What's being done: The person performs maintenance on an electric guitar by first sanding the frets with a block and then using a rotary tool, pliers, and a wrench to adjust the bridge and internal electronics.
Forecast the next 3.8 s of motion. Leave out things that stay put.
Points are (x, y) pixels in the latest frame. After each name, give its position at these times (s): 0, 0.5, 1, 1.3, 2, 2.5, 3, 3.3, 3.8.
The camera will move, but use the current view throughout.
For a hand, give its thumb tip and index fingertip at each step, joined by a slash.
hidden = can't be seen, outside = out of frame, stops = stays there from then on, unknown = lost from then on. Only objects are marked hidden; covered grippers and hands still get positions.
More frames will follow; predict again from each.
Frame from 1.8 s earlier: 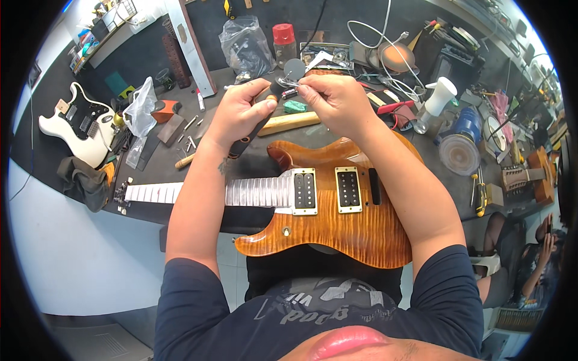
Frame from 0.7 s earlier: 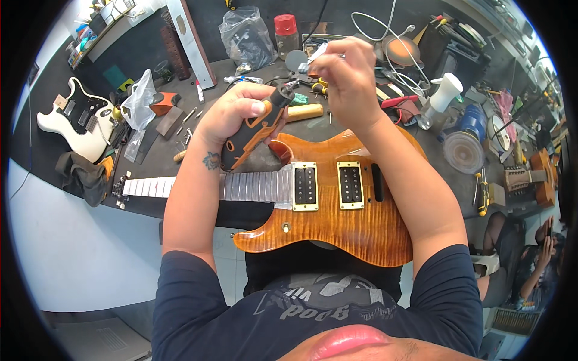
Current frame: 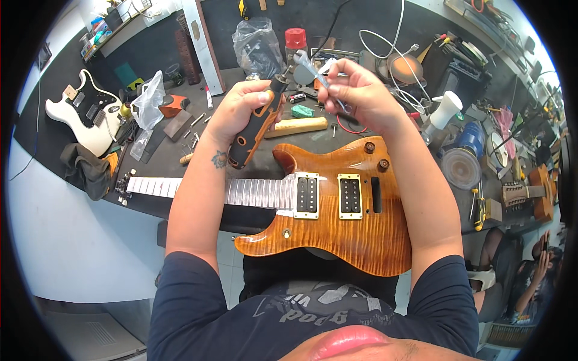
black and orange rotary tool: (256, 125) (258, 130) (260, 131) (259, 133) (261, 136) (261, 137) (265, 152) (264, 149) (257, 140)
small silver wrench: (313, 71) (305, 91) (298, 92) (297, 93) (297, 95) (294, 101) (305, 118) (307, 116) (325, 101)
left hand: (269, 91)/(284, 98) (271, 102)/(287, 107) (272, 106)/(289, 110) (268, 108)/(288, 111) (265, 108)/(288, 119) (255, 116)/(283, 131) (267, 134)/(287, 153) (268, 128)/(290, 144) (259, 118)/(285, 130)
right hand: (332, 86)/(325, 75) (314, 88)/(308, 98) (305, 89)/(301, 93) (304, 92)/(299, 94) (302, 95)/(301, 96) (298, 99)/(301, 100) (314, 108)/(308, 104) (315, 109)/(316, 116) (331, 99)/(338, 93)

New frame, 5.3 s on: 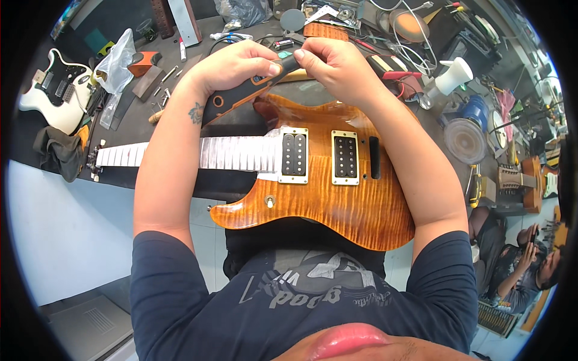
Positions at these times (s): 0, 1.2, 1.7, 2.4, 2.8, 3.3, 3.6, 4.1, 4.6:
black and orange rotary tool: (246, 91) (246, 87) (246, 87) (247, 84) (247, 83) (252, 86) (257, 85) (256, 86) (244, 78)
small polishing wheel bit: hidden hidden (331, 44) (305, 40) (302, 41) (307, 51) (304, 48) (300, 44) (296, 40)
left hand: (279, 68)/(274, 80) (273, 66)/(270, 75) (277, 67)/(271, 76) (276, 58)/(273, 67) (277, 56)/(273, 67) (281, 68)/(268, 72) (286, 77)/(270, 78) (285, 78)/(271, 75) (275, 58)/(256, 61)
right hand: (296, 53)/(301, 58) (334, 39)/(342, 33) (332, 41)/(333, 38) (312, 35)/(318, 32) (297, 49)/(303, 44) (302, 53)/(302, 46) (300, 58)/(303, 69) (305, 64)/(306, 63) (342, 51)/(343, 49)

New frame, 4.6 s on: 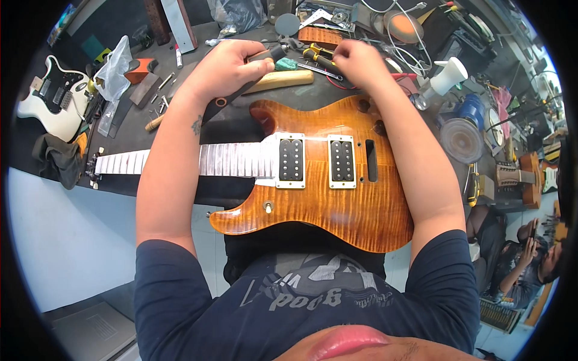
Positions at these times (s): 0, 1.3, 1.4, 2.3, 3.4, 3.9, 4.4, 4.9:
black and orange rotary tool: (240, 85) (248, 77) (250, 79) (260, 44) (254, 89) (249, 79) (249, 81) (255, 80)
small silver wrench: (319, 70) (303, 33) (302, 35) (289, 30) (307, 44) (297, 35) (299, 38) (308, 37)
small polishing wheel bit: (290, 45) (290, 20) (290, 21) (287, 18) (297, 36) (291, 21) (295, 28) (300, 32)
left hand: (270, 64)/(251, 68) (272, 44)/(283, 37) (271, 47)/(284, 40) (272, 44)/(261, 24) (265, 61)/(290, 65) (272, 48)/(281, 40) (274, 54)/(284, 37) (278, 60)/(287, 41)
right hand: (337, 55)/(337, 52) (317, 32)/(319, 50) (314, 33)/(323, 54) (293, 38)/(298, 65) (303, 45)/(292, 53) (300, 38)/(299, 53) (303, 42)/(302, 59) (314, 37)/(308, 52)

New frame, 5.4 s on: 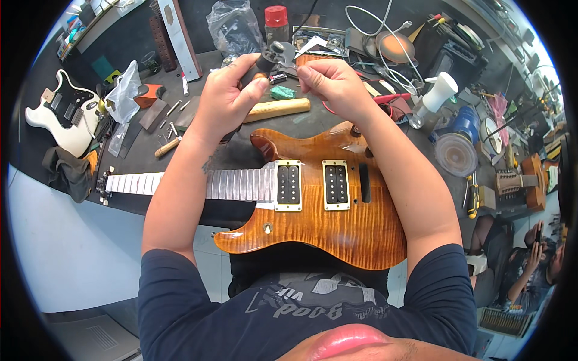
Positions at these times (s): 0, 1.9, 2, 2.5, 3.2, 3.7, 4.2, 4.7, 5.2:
black and orange rotary tool: (253, 79) (240, 76) (250, 79) (264, 77) (233, 66) (187, 96) (188, 114) (198, 131) (204, 128)
small silver wrench: (289, 63) (323, 76) (314, 85) hidden hidden hidden hidden hidden hidden
small polishing wheel bit: (277, 47) (260, 38) (271, 47) (294, 59) hidden hidden hidden hidden hidden
left hand: (267, 79)/(269, 60) (260, 69)/(245, 55) (270, 83)/(253, 55) (275, 99)/(255, 33) (238, 73)/(241, 36) (229, 79)/(223, 59) (221, 93)/(220, 78) (214, 127)/(216, 116) (215, 124)/(220, 117)
right hand: (296, 72)/(299, 91) (320, 82)/(333, 91) (320, 87)/(335, 88) (255, 90)/(256, 74) (304, 30)/(276, 63) (178, 125)/(146, 92) (194, 124)/(174, 91) (246, 124)/(232, 100) (252, 130)/(247, 100)

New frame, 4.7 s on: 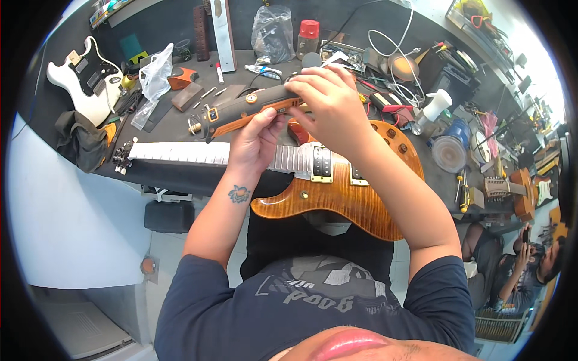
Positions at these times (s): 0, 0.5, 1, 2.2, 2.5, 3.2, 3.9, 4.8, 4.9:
black and orange rotary tool: (255, 106) (256, 105) (238, 107) (223, 118) (237, 107) (243, 106) (256, 106) (250, 107) (249, 107)
green polishing compound block: (310, 93) (310, 93) (310, 93) (310, 93) (310, 93) (320, 96) (322, 98) (315, 101) (315, 100)
small polishing wheel bit: hidden hidden (305, 77) hidden hidden (307, 80) (321, 100) (313, 96) (313, 95)
left hand: (268, 105)/(269, 97) (266, 104)/(270, 100) (252, 97)/(248, 92) (262, 98)/(251, 86) (258, 98)/(247, 87) (266, 97)/(252, 85) (274, 102)/(268, 94) stops
right hand: (297, 106)/(293, 85) (297, 114)/(300, 88) (310, 89)/(317, 80) (226, 136)/(214, 113) (292, 54)/(295, 38) (323, 92)/(320, 91) (319, 103)/(322, 97) stops

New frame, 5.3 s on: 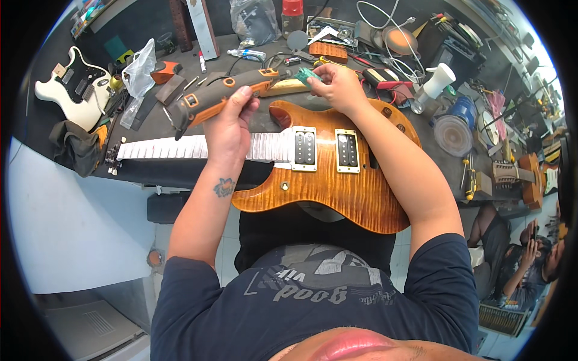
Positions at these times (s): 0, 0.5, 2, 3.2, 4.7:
green polishing compound block: (307, 77) (302, 84) (301, 84) (319, 68) (314, 71)
small polishing wheel bit: (293, 73) (293, 77) (293, 74) (313, 105) (288, 139)
left hand: (246, 87)/(241, 80) (248, 87)/(240, 80) (253, 91)/(242, 77) (238, 84)/(241, 84) (229, 84)/(229, 87)
right hand: (307, 81)/(313, 78) (303, 86)/(308, 81) (305, 88)/(300, 78) (318, 67)/(319, 66) (316, 71)/(317, 68)

